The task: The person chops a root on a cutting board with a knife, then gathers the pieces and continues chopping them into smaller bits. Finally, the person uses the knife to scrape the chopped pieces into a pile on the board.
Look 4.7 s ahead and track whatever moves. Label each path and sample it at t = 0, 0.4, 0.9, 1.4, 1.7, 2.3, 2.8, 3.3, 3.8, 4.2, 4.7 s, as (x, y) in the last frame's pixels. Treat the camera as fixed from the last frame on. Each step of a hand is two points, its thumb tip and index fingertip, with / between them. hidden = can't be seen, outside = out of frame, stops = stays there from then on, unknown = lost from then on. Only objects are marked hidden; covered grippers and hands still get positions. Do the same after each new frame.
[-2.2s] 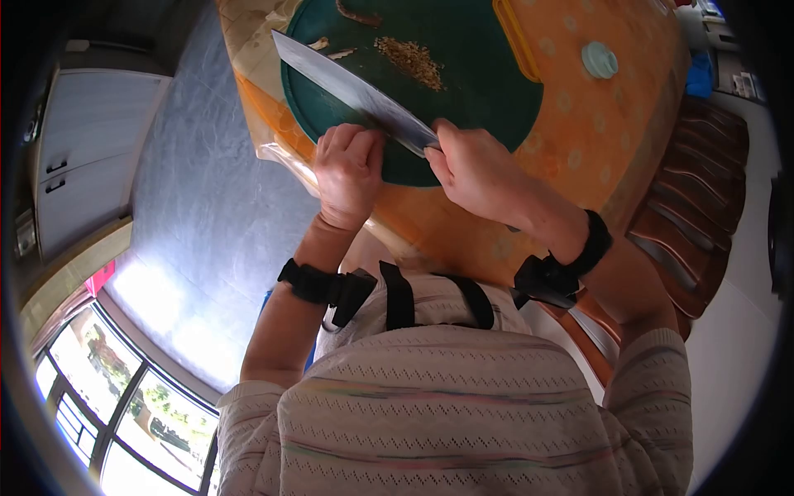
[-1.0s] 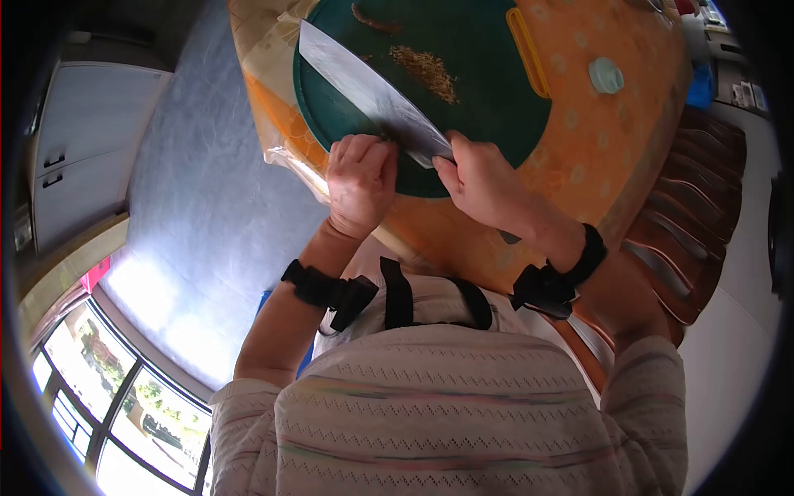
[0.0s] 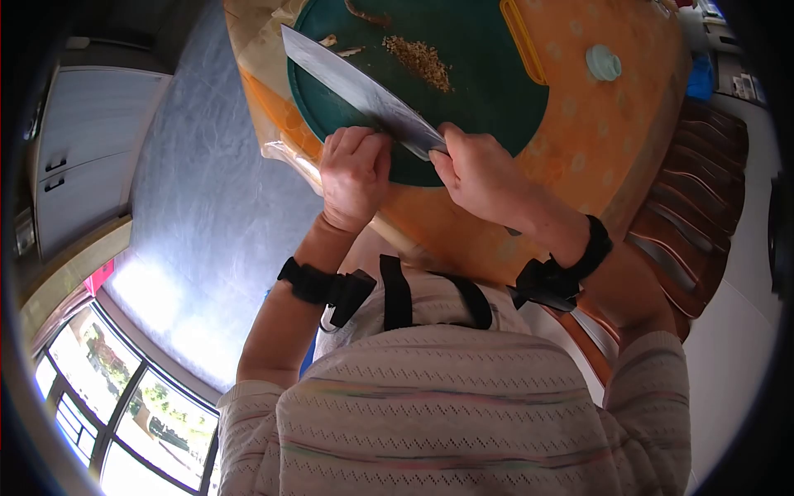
large steel kitchen knife: (377, 103) (374, 104) (383, 102) (392, 94) (389, 96) (375, 105) (385, 101) (384, 102) (387, 100) (385, 103) (390, 99)

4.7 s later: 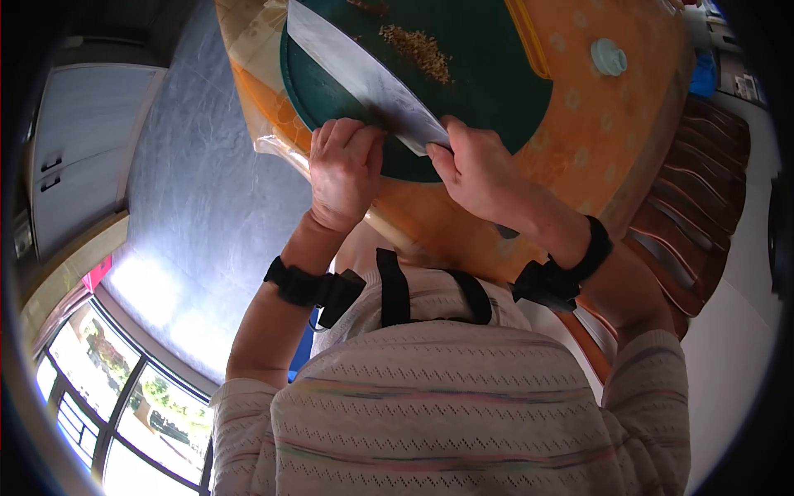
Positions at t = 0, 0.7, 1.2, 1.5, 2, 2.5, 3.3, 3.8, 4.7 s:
large steel kitchen knife: (382, 91) (371, 90) (377, 87) (365, 95) (428, 74) (432, 79) (419, 88) (374, 100) (378, 98)
right hand: (429, 148)/(444, 149) (424, 144)/(444, 146) (426, 145)/(441, 144) (419, 151)/(433, 150) (466, 127)/(483, 132) (472, 132)/(488, 136) (459, 141)/(473, 142) (443, 152)/(457, 150) (442, 147)/(456, 144)

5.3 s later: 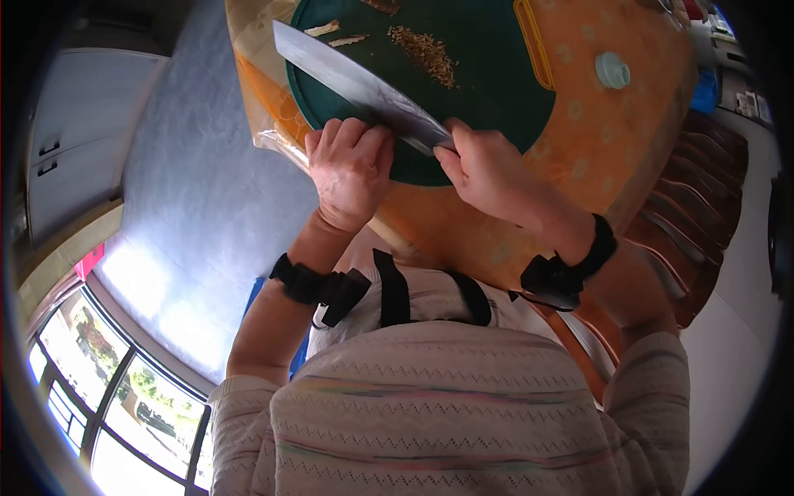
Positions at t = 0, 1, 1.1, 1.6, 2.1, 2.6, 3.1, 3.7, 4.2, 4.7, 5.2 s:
large steel kitchen knife: (378, 97) (376, 123) (380, 119) (391, 151) (412, 138) (418, 121) (413, 123) (417, 125) (414, 142) (414, 146) (395, 124)
left hand: (382, 140)/(386, 134) (267, 86)/(268, 70) (256, 70)/(256, 54) (273, 45)/(274, 33) (279, 36)/(281, 32) (294, 11)/(298, 11) (297, 13)/(299, 12) (304, 17)/(307, 16) (296, 16)/(301, 13) (298, 26)/(302, 23) (253, 76)/(256, 70)
right hand: (440, 151)/(453, 151) (448, 169)/(459, 169) (446, 166)/(459, 165) (477, 198)/(478, 182) (513, 179)/(508, 162) (515, 175)/(514, 159) (514, 176)/(511, 162) (515, 180)/(512, 166) (509, 194)/(504, 178) (499, 197)/(492, 180) (491, 198)/(490, 194)

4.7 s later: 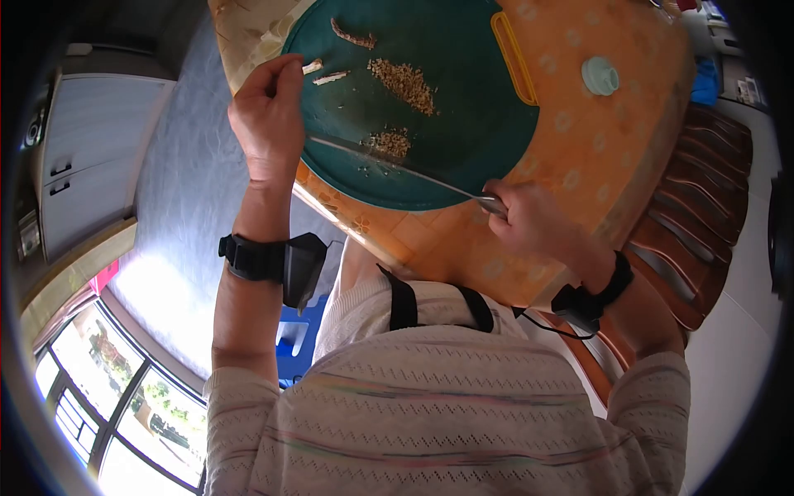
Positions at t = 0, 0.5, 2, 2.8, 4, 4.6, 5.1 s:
large steel kitchen knife: (409, 171) (389, 152) (421, 126) (414, 126) (428, 128) (401, 136) (379, 165)
thin pale root slice: (331, 78) (331, 78) (331, 78) (331, 78) (322, 75) (352, 154) (354, 152)
left hand: (290, 65)/(294, 61) (253, 114)/(256, 106) (274, 115)/(271, 109) (269, 117)/(268, 108) (316, 82)/(321, 74) (343, 162)/(347, 150) (344, 160)/(346, 151)
right hand: (492, 216)/(486, 200) (484, 218)/(483, 214) (516, 205)/(516, 205) (535, 190)/(530, 181) (505, 227)/(504, 209) (477, 210)/(471, 186) (457, 220)/(447, 195)

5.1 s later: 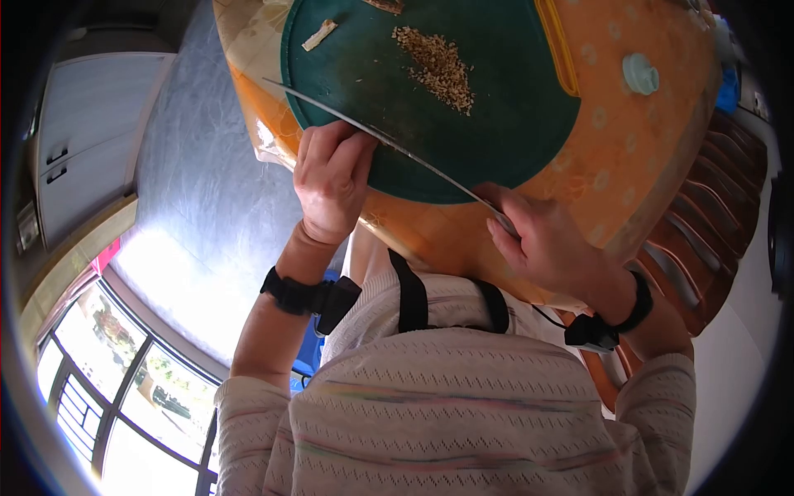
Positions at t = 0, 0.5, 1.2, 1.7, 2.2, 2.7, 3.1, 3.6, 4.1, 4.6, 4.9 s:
large steel kitchen knife: (407, 154) (395, 161) (382, 145) (385, 162) (382, 169) (389, 153) (388, 152) (400, 159) (395, 157) (406, 138) (402, 137)
thin pale root slice: (378, 136) (381, 134) (384, 131) (385, 137) (390, 140) (391, 135) (396, 140) stops
left hand: (365, 144)/(369, 135) (360, 158)/(368, 138) (365, 150)/(372, 139) (364, 162)/(372, 143) (371, 170)/(377, 153) (380, 158)/(387, 147) (366, 156)/(370, 144) (334, 27)/(347, 6) (337, 24)/(354, 13) (338, 3)/outside (335, 6)/outside
right hand: (493, 223)/(484, 194) (503, 237)/(488, 194) (480, 209)/(456, 179) (491, 241)/(473, 193) (484, 245)/(473, 190) (491, 223)/(488, 209) (486, 218)/(487, 207) (493, 220)/(491, 210) (483, 219)/(485, 211) (484, 202)/(486, 187) (482, 197)/(484, 187)

